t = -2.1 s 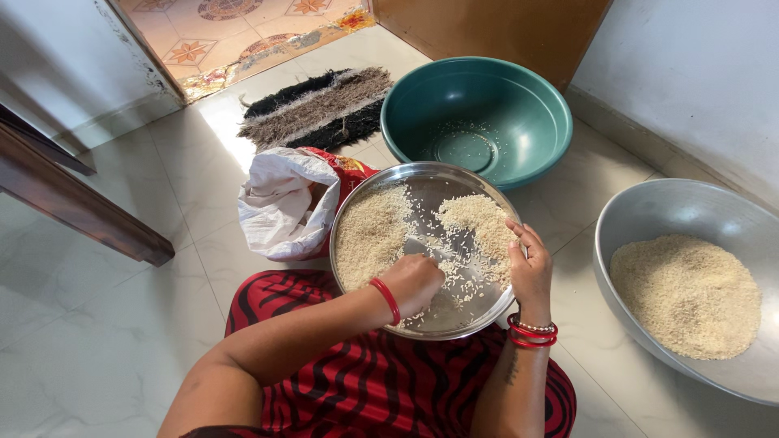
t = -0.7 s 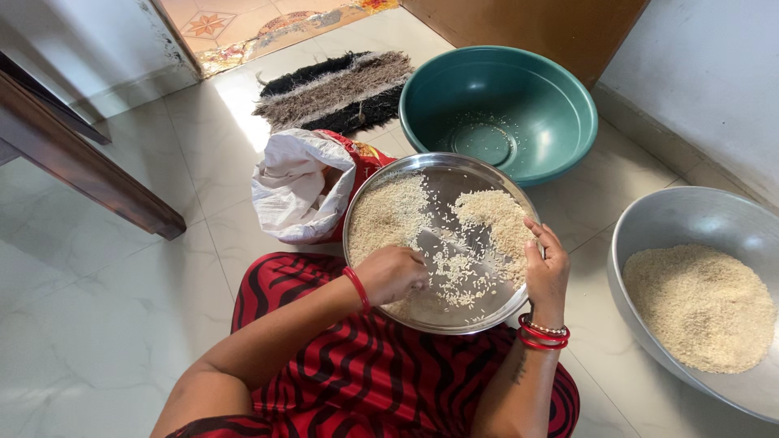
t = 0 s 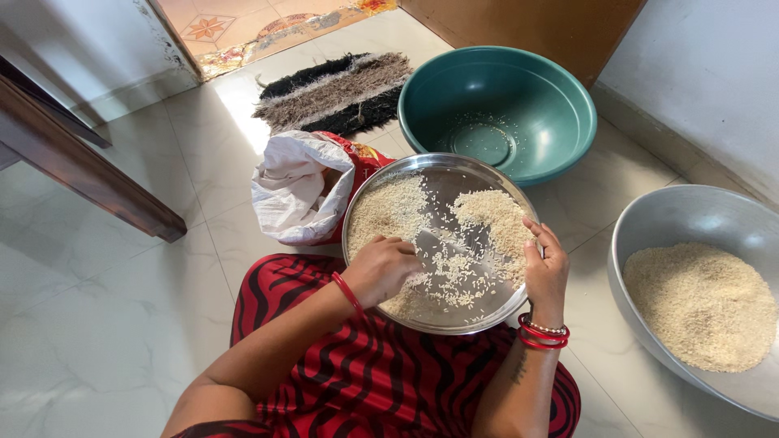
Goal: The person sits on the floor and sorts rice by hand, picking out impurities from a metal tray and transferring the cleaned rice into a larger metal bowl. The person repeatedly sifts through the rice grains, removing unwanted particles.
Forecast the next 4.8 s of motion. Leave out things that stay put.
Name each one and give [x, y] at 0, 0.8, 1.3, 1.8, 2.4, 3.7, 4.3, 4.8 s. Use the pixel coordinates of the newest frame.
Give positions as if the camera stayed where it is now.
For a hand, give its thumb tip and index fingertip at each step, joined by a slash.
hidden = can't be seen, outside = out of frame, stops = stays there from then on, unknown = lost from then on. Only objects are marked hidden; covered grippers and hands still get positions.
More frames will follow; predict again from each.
left hand: [407, 272]/[420, 271] [424, 270]/[437, 268] [431, 272]/[455, 265] [425, 274]/[438, 273] [443, 274]/[455, 253] [435, 239]/[438, 244] [432, 267]/[448, 272] [456, 323]/[467, 323]

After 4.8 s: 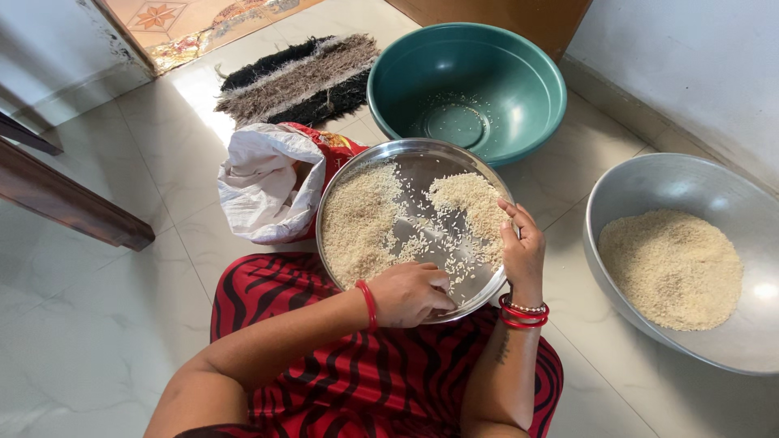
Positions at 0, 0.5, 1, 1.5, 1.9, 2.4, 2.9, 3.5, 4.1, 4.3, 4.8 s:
left hand: [437, 313]/[448, 312] [427, 304]/[437, 301] [441, 294]/[441, 294] [438, 270]/[431, 264] [445, 290]/[427, 300] [421, 190]/[426, 191] [445, 266]/[451, 269] [443, 292]/[447, 298] [412, 225]/[424, 226] [408, 221]/[420, 222] [419, 259]/[427, 260]

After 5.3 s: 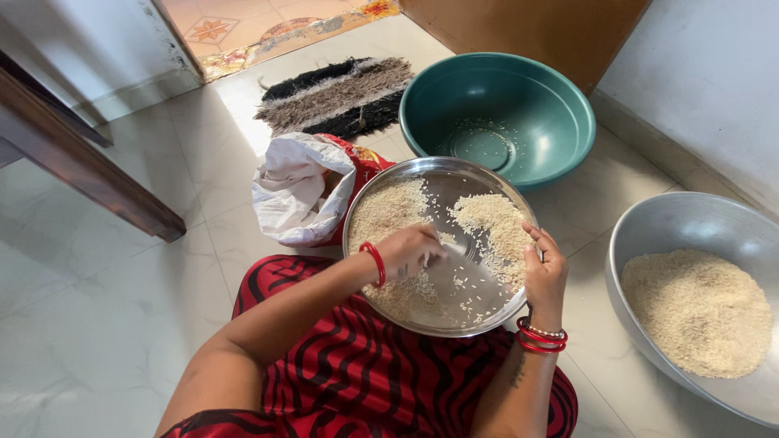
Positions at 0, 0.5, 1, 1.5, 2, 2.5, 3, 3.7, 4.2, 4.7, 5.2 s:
left hand: [444, 254]/[447, 262] [477, 332]/[501, 314] [449, 300]/[445, 301] [487, 286]/[491, 286] [455, 238]/[476, 239] [455, 281]/[457, 282] [432, 298]/[433, 297] [452, 300]/[475, 299] [440, 276]/[456, 283] [441, 240]/[448, 239] [435, 265]/[452, 247]

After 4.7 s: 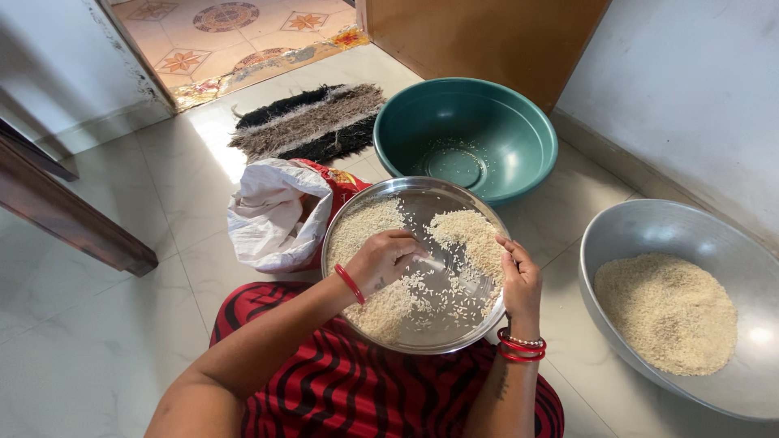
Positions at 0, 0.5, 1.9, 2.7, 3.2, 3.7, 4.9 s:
left hand: [417, 257]/[424, 255] [413, 282]/[429, 263] [468, 304]/[475, 306] [476, 307]/[498, 301] [459, 296]/[476, 296] [459, 292]/[455, 293] [454, 277]/[471, 277]

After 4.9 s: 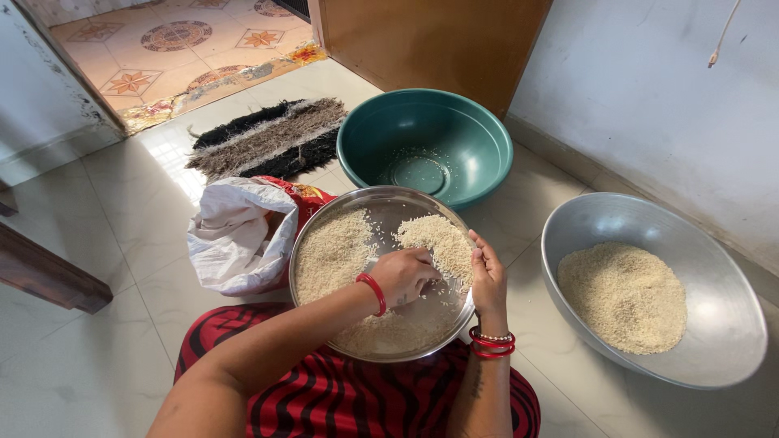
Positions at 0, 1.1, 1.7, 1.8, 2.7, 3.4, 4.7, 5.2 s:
left hand: [423, 281]/[439, 279] [425, 277]/[431, 276] [424, 291]/[427, 282] [432, 282]/[432, 275] [439, 278]/[442, 280] [435, 288]/[435, 281] [416, 262]/[422, 262] [405, 241]/[420, 235]

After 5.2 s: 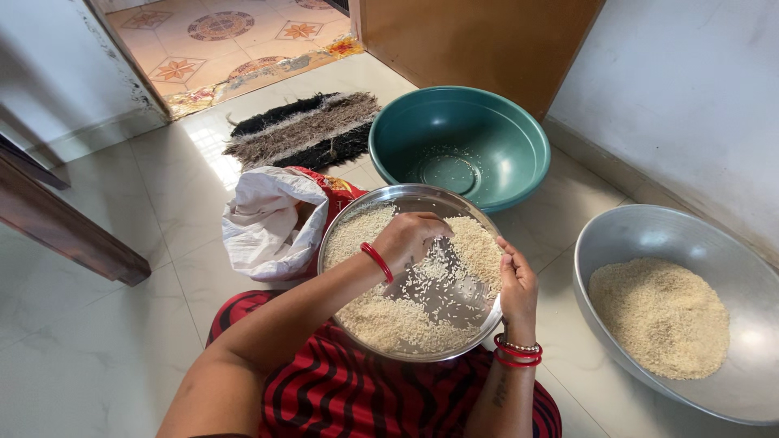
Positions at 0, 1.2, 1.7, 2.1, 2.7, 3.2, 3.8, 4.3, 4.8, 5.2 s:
left hand: [436, 242]/[451, 237] [419, 260]/[424, 268] [414, 259]/[417, 268] [418, 257]/[419, 264] [422, 268]/[418, 261] [440, 214]/[443, 219] [406, 269]/[403, 273] [444, 193]/[436, 186] [416, 242]/[422, 251] [400, 226]/[409, 231]

